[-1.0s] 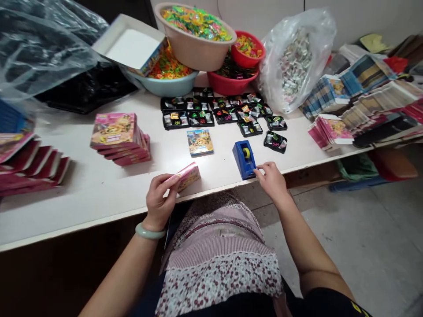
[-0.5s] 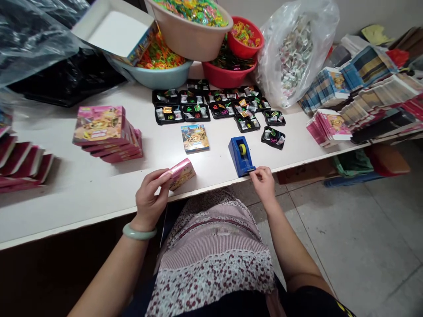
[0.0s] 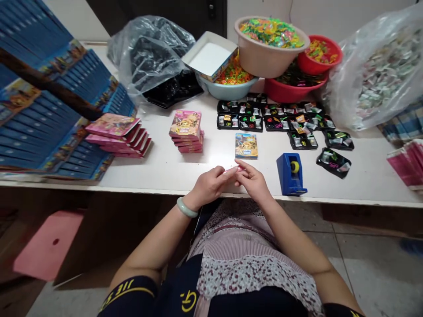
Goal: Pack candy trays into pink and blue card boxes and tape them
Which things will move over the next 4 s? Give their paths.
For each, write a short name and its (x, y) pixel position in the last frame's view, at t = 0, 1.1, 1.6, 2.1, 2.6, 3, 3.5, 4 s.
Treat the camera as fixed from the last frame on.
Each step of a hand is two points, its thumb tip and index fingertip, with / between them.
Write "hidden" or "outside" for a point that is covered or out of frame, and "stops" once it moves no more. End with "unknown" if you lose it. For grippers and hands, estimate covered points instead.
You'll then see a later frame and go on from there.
pink card box: (231, 174) (106, 127) (113, 133) stops
pink card box: (186, 123) (186, 123) (236, 179) (237, 180) (238, 185) (238, 187) (234, 183) (235, 173)
left hand: (227, 180)/(237, 168) (80, 135)/(90, 135) (217, 177)/(218, 168) (229, 183)/(230, 176) (228, 188)/(230, 186) (225, 189)/(230, 185) (228, 184)/(231, 178) (233, 174)/(233, 170)
right hand: (232, 172)/(232, 159) (189, 137)/(191, 125) (242, 177)/(244, 165) (245, 181)/(246, 178) (245, 189)/(241, 184) (247, 190)/(241, 185) (256, 192)/(252, 178) (299, 181)/(297, 183)

